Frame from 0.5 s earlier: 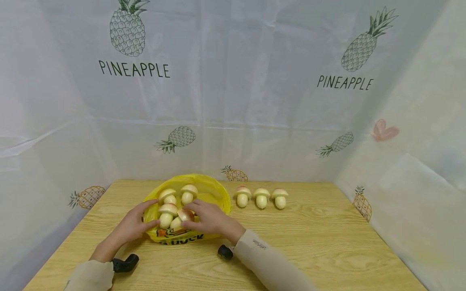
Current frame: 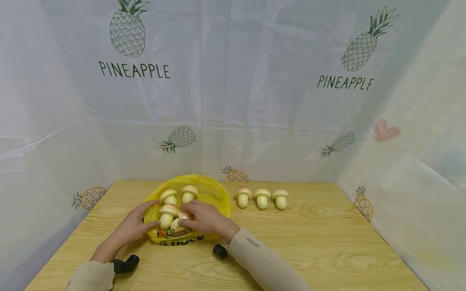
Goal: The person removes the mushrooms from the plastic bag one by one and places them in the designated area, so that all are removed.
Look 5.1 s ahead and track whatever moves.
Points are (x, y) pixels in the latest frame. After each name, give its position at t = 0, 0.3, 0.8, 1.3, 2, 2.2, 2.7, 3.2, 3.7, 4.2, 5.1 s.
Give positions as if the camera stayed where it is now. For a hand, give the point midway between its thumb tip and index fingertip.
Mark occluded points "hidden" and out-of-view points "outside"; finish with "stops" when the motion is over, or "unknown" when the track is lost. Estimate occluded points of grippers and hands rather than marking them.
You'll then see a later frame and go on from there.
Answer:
cream mushroom with pinkish cap: (181, 220) (182, 218) (196, 211) (196, 212) (193, 210) (192, 210) (192, 208) (192, 207) (195, 203) (211, 200) (247, 197)
right hand: (176, 218) (180, 217) (196, 207) (195, 208) (192, 208) (190, 209) (189, 208) (189, 209) (192, 205) (208, 201) (246, 198)

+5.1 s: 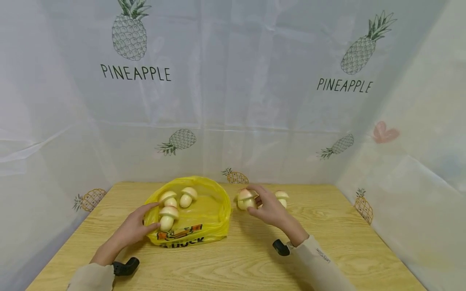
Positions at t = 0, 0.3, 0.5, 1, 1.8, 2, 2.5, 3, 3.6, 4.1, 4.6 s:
cream mushroom with pinkish cap: (247, 199) (259, 197) (268, 193) (283, 189) (297, 192) (298, 195) (298, 199) stops
right hand: (247, 200) (260, 198) (269, 194) (286, 189) (300, 192) (302, 194) (302, 198) (301, 200) (301, 199) (301, 198) (295, 191)

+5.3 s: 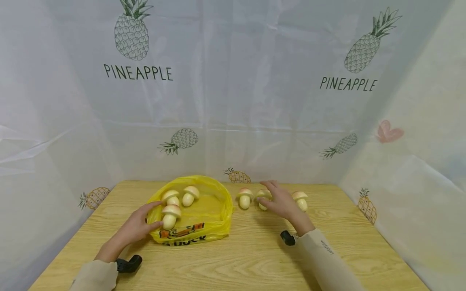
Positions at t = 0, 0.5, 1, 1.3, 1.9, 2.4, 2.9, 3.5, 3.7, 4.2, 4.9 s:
right hand: (260, 192) (229, 195) (199, 204) (184, 211) (167, 215) (162, 218) (171, 215) (176, 213) (172, 216) stops

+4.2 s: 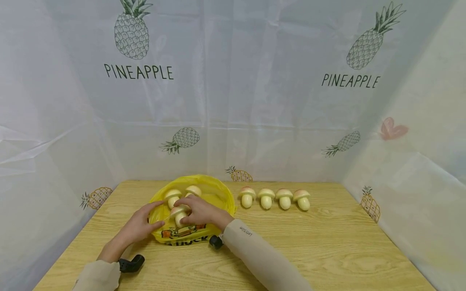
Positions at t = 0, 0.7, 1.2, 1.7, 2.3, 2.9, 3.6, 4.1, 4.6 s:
cream mushroom with pinkish cap: (179, 216) (179, 213) (192, 203) (218, 199) (247, 200) (256, 206) (257, 211) stops
right hand: (174, 217) (174, 215) (189, 204) (216, 201) (246, 202) (255, 208) stops

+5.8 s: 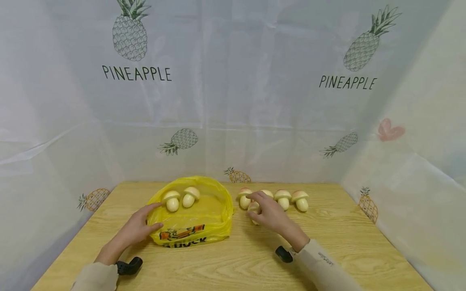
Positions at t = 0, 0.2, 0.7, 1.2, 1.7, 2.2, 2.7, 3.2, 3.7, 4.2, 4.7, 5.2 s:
cream mushroom: (190, 196) (190, 196) (190, 196) (190, 196) (190, 196) (187, 197) (185, 201) (185, 203) (190, 205) (190, 205) (188, 206) (197, 207)
right hand: (247, 207) (237, 206) (209, 204) (194, 202) (185, 199) (179, 201) (183, 200) (185, 200) (189, 202) (187, 203) (182, 206) (193, 209)

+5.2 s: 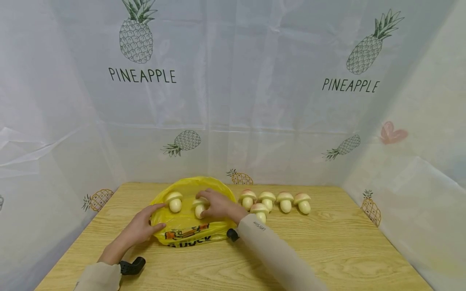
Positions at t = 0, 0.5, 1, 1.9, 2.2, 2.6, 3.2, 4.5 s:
cream mushroom: (200, 208) (199, 208) (199, 207) (206, 202) (218, 201) (234, 199) (264, 199) (282, 212)
right hand: (196, 210) (193, 210) (194, 210) (202, 205) (213, 203) (232, 202) (263, 202) (281, 214)

